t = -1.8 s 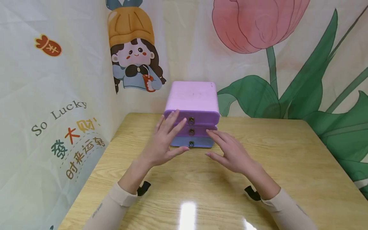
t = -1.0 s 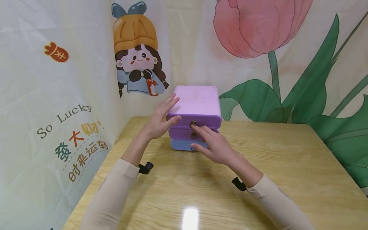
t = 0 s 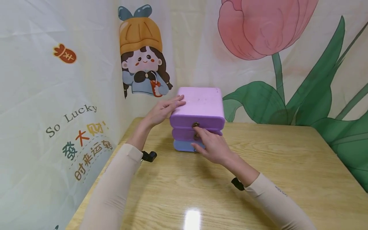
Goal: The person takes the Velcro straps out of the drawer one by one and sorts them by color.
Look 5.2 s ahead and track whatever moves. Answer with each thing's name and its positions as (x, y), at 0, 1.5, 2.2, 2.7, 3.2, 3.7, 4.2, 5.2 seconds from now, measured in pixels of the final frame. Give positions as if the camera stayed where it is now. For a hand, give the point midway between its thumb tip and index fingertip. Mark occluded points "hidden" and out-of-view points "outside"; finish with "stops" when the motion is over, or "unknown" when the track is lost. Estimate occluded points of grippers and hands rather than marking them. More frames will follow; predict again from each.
purple plastic drawer with ring pull: (197, 122) (197, 126) (197, 131) (196, 136) (195, 138) (195, 141) stops
right hand: (183, 136) (187, 136) (186, 145) (186, 151) (184, 156) (183, 161) (183, 162) (188, 133)

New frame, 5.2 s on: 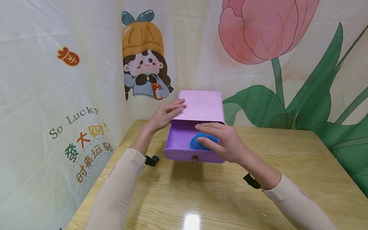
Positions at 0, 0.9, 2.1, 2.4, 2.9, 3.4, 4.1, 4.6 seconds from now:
blue Velcro strap roll: (206, 139) (206, 140) (206, 140) (206, 140) (209, 129) (219, 119) (235, 115) (239, 121)
right hand: (188, 135) (189, 139) (191, 143) (191, 141) (195, 130) (204, 120) (220, 115) (224, 120)

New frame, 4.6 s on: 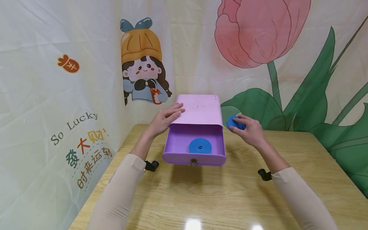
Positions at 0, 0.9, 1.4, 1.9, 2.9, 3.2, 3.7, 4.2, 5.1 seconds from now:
blue Velcro strap roll: (236, 124) (235, 133) (234, 137) (234, 139) stops
right hand: (222, 123) (221, 133) (220, 136) (221, 137) (219, 120) (214, 117) (206, 119) (193, 131) (189, 149)

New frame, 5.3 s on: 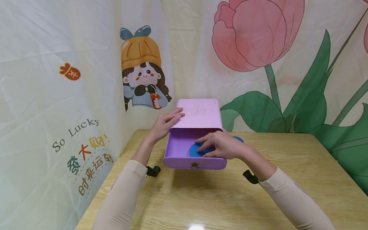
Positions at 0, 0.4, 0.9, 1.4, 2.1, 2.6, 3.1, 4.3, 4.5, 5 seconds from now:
blue Velcro strap roll: (201, 151) (200, 151) (201, 150) (202, 145) (214, 129) (226, 127) (236, 128) (240, 146) (239, 149) (239, 154)
right hand: (191, 154) (191, 156) (191, 154) (192, 149) (204, 134) (215, 131) (225, 131) (228, 148) (227, 150) (227, 154)

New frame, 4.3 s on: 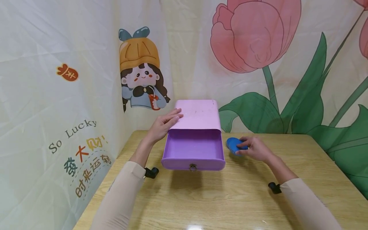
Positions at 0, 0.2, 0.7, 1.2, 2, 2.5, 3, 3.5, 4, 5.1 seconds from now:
blue Velcro strap roll: (239, 147) (238, 150) (238, 155) (238, 157) stops
right hand: (226, 149) (225, 151) (225, 155) (225, 157) (225, 157) (220, 138) (215, 131) (208, 133) (195, 147) (178, 175)

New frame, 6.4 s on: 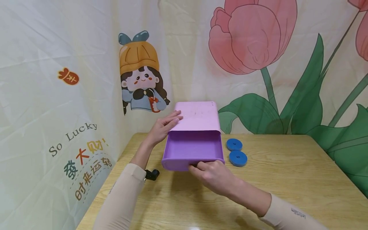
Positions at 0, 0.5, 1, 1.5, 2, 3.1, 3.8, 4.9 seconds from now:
purple plastic drawer with ring pull: (193, 153) (194, 148) (194, 142) (194, 138) stops
right hand: (183, 167) (183, 158) (182, 150) (183, 145) (184, 142) (185, 154) (187, 158) (185, 154)

